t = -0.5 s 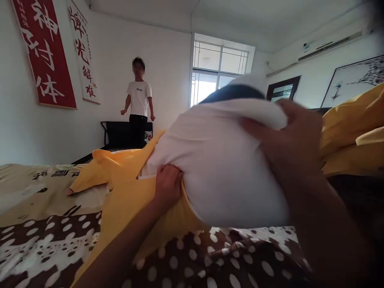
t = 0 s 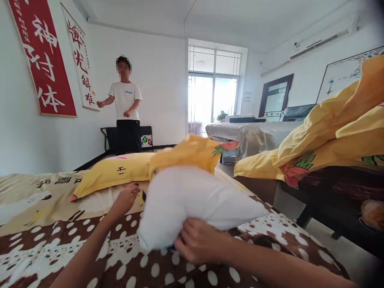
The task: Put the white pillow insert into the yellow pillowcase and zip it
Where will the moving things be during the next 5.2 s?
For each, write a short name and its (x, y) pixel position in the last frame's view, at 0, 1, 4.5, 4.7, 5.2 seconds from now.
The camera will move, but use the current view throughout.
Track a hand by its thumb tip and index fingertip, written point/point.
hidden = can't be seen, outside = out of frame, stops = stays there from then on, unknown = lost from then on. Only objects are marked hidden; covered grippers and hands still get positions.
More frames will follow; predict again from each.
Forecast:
white pillow insert with navy panel: (192, 204) (196, 229) (178, 233) stops
yellow rabbit-print pillowcase: (189, 154) (191, 170) (172, 191) (167, 185) (169, 179)
left hand: (134, 193)/(132, 196) (177, 178)/(182, 166) (138, 187)/(134, 182) (133, 258)/(143, 233) (109, 219)/(110, 223)
right hand: (181, 241)/(186, 244) (185, 169)/(182, 173) (202, 188)/(199, 184) (222, 225)/(212, 205) (241, 184)/(231, 179)

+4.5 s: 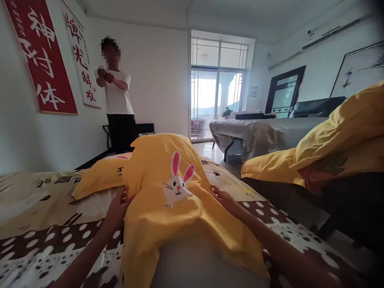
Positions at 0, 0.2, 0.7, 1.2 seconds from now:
yellow rabbit-print pillowcase: (174, 196) (168, 188) (169, 186) (161, 184)
left hand: (135, 192)/(131, 185) (125, 285)/(138, 252) (92, 241)/(96, 243) (97, 175)/(92, 180)
right hand: (208, 193)/(203, 187) (231, 238)/(219, 214) (257, 192)/(243, 186) (222, 157)/(222, 161)

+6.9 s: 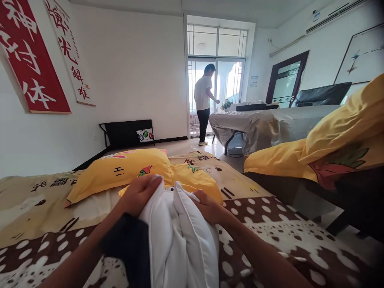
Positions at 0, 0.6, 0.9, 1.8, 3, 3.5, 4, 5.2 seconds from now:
white pillow insert with navy panel: (174, 238) (178, 245) (183, 252) (209, 227) (225, 245) (234, 249) (220, 232) (218, 250)
right hand: (182, 200)/(198, 210) (181, 196)/(192, 204) (188, 191)/(193, 200) (218, 203)/(224, 199) (257, 268)/outside (256, 237)/(270, 255) (221, 182)/(223, 185) (208, 210)/(208, 212)

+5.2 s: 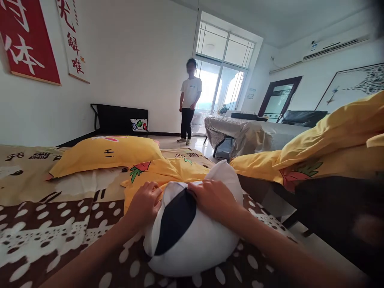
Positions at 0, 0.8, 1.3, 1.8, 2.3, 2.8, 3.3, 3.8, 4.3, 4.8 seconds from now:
white pillow insert with navy panel: (195, 224) (185, 222) (192, 227) (191, 226) (190, 220) (192, 217) (187, 215) (199, 207) (198, 208) (203, 203)
yellow rabbit-print pillowcase: (162, 174) (154, 176) (157, 176) (160, 175) (160, 174) (162, 174) (158, 171) (163, 173) (159, 172) (156, 173)
left hand: (158, 198)/(162, 196) (165, 191)/(161, 194) (162, 191)/(161, 193) (166, 189)/(160, 192) (162, 193)/(159, 196) (161, 189)/(163, 190) (168, 180)/(168, 179) (152, 204)/(153, 203) (176, 191)/(168, 184) (164, 195)/(166, 193)
right hand: (193, 192)/(192, 194) (171, 193)/(172, 196) (180, 187)/(183, 185) (182, 193)/(182, 196) (179, 184)/(185, 186) (183, 228)/(181, 189) (164, 213)/(173, 195) (188, 186)/(191, 174) (189, 190)/(193, 174) (172, 226)/(171, 191)

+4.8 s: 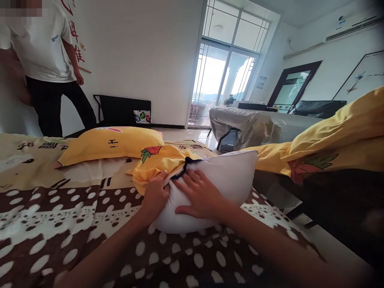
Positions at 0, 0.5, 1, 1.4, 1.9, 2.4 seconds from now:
white pillow insert with navy panel: (207, 192) (212, 193) (228, 190) (239, 186) (234, 182) (241, 186)
yellow rabbit-print pillowcase: (159, 162) (169, 165) (181, 158) (182, 156) (190, 151) (196, 148)
left hand: (167, 184)/(169, 182) (162, 204)/(165, 191) (178, 183)/(179, 185) (185, 178)/(188, 182) (180, 183)/(180, 171) (186, 170)/(191, 172)
right hand: (175, 213)/(174, 181) (186, 192)/(190, 171) (211, 197)/(208, 181) (193, 197)/(192, 178) (200, 183)/(206, 172) (209, 194)/(207, 180)

